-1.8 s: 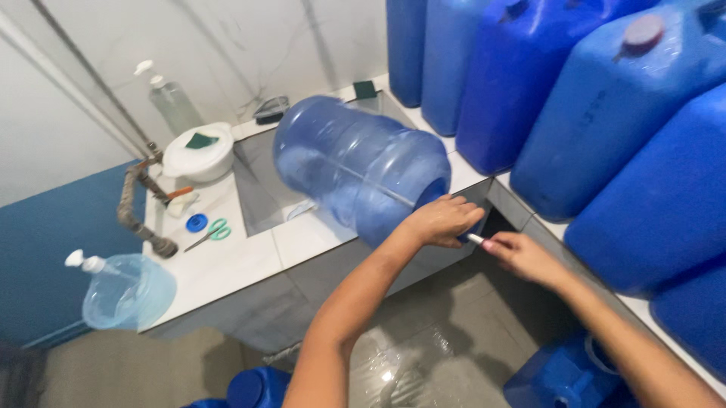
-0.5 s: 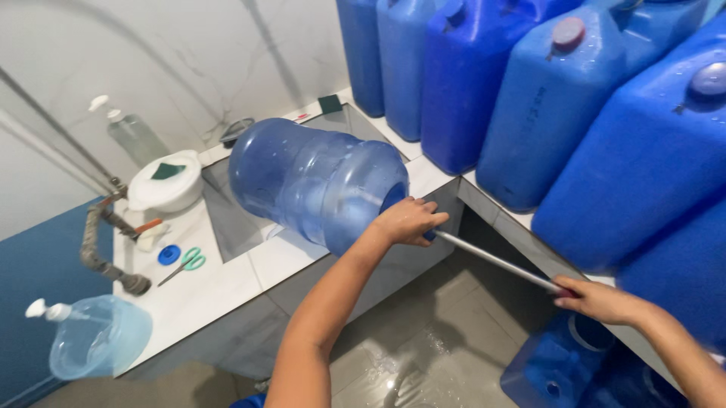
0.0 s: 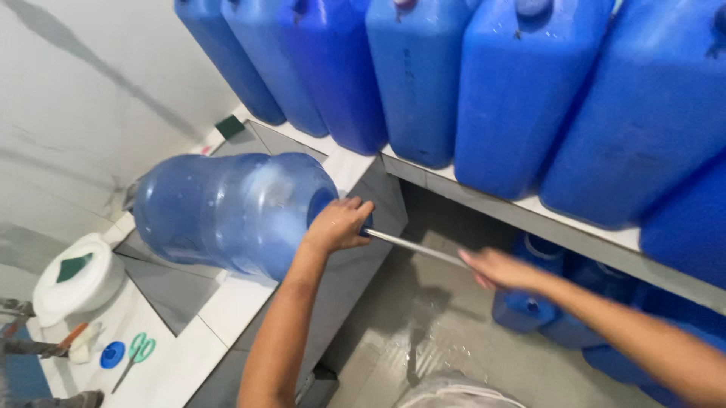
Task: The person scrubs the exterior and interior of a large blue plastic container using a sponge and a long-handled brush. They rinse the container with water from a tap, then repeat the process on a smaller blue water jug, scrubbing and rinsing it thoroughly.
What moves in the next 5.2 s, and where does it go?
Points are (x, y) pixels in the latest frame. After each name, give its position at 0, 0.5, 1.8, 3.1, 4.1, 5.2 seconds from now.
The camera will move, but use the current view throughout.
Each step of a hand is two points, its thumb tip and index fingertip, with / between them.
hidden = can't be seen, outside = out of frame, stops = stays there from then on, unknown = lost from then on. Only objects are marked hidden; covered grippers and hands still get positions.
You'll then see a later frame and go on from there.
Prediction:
translucent blue water jug: (236, 213) (242, 200) (219, 203) (196, 236) (236, 233) (224, 224)
long-handled bottle brush: (408, 245) (428, 227) (364, 209) (258, 126) (290, 167) (368, 167)
left hand: (366, 243)/(367, 214) (365, 226)/(368, 194) (316, 200)/(314, 179) (211, 188)/(191, 166) (272, 188)/(266, 176) (243, 184)/(228, 177)
right hand: (460, 257)/(477, 281) (493, 252)/(511, 262) (378, 221)/(401, 230) (198, 188)/(206, 178) (272, 178)/(286, 174) (286, 179)/(290, 176)

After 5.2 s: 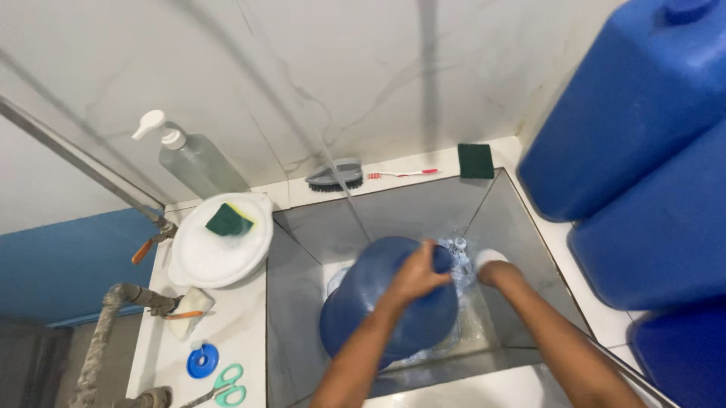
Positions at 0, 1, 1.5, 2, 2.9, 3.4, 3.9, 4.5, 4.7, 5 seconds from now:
translucent blue water jug: (388, 304) (453, 240) (469, 266) (418, 276) (380, 264) (419, 275) (438, 282) (428, 263) (433, 256) (427, 268)
long-handled bottle brush: (607, 355) (554, 305) (554, 305) (554, 305) (554, 305) (554, 305) (554, 305) (554, 305) (554, 305) hidden
dark green scouring pad: (475, 161) (475, 161) (475, 161) (475, 161) (475, 161) (462, 167) (404, 215) (447, 256) (406, 249) (451, 206)
left hand: (448, 276)/(432, 244) (300, 256)/(313, 257) (405, 262)/(415, 273) (330, 247)/(330, 249) (374, 213)/(350, 193) (414, 228)/(394, 203) (409, 245)/(380, 225) (403, 225)/(383, 205) (405, 220)/(387, 200) (392, 238)/(374, 217)
right hand: (477, 263)/(481, 256) (545, 196)/(529, 202) (510, 192)/(523, 188) (421, 225)/(436, 209) (360, 186)/(357, 193) (470, 176)/(469, 154) (415, 212)/(419, 206) (440, 266)/(455, 241) (408, 265)/(415, 241) (465, 223)/(452, 196)

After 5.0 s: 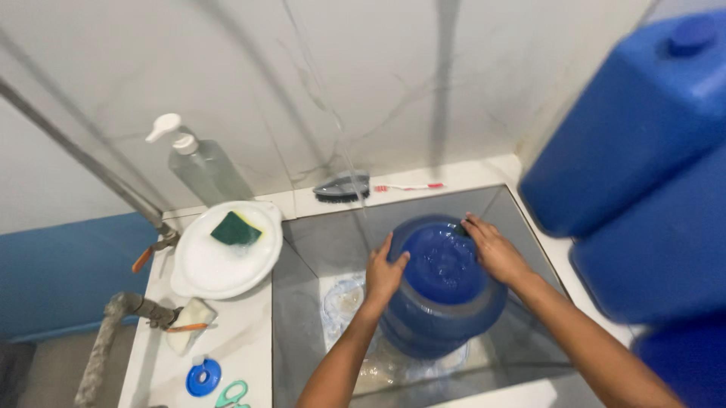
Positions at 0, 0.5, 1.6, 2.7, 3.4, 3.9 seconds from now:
translucent blue water jug: (440, 289) (424, 306) (398, 290) (389, 283) (398, 281) (411, 287)
dark green scouring pad: (465, 228) (453, 177) stops
left hand: (406, 257)/(388, 235) (264, 302)/(258, 298) (360, 252)/(345, 231) (386, 250)/(368, 232) (394, 253)/(377, 231) (383, 252)/(366, 233)
right hand: (479, 245)/(467, 218) (408, 264)/(404, 234) (359, 214)/(354, 216) (357, 205)/(356, 213) stops

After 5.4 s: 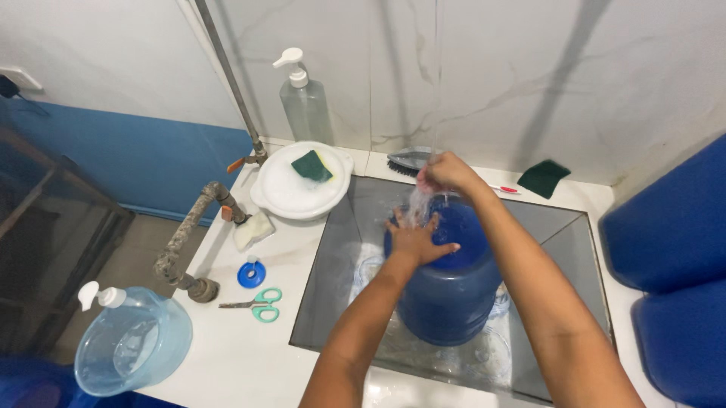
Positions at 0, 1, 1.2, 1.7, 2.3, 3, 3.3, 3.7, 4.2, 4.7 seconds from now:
translucent blue water jug: (445, 272) (499, 288) (472, 289) (476, 290) (460, 280) (480, 283) (543, 169) (537, 185) (436, 157) (503, 168)
orange valve lever on thick pipe: (227, 213) (227, 213) (225, 214) (220, 218) (213, 223) (229, 243) stops
orange valve lever on thin pipe: (236, 165) (236, 165) (217, 171) (226, 171) (209, 185) stops
left hand: (456, 249)/(439, 216) (291, 191)/(287, 186) (258, 181)/(238, 168) (260, 176)/(247, 169) (237, 227)/(227, 214) (408, 242)/(410, 246) (359, 185)/(382, 181) (387, 233)/(408, 237) (398, 224)/(417, 225) (367, 218)/(383, 219)
right hand: (427, 174)/(425, 184) (502, 262)/(515, 243) (478, 265)/(492, 243) (479, 275)/(499, 249) (449, 263)/(451, 239) (545, 269)/(561, 274) (580, 229)/(544, 219) (502, 251)/(468, 242) (558, 216)/(537, 209) (701, 258)/(653, 206)

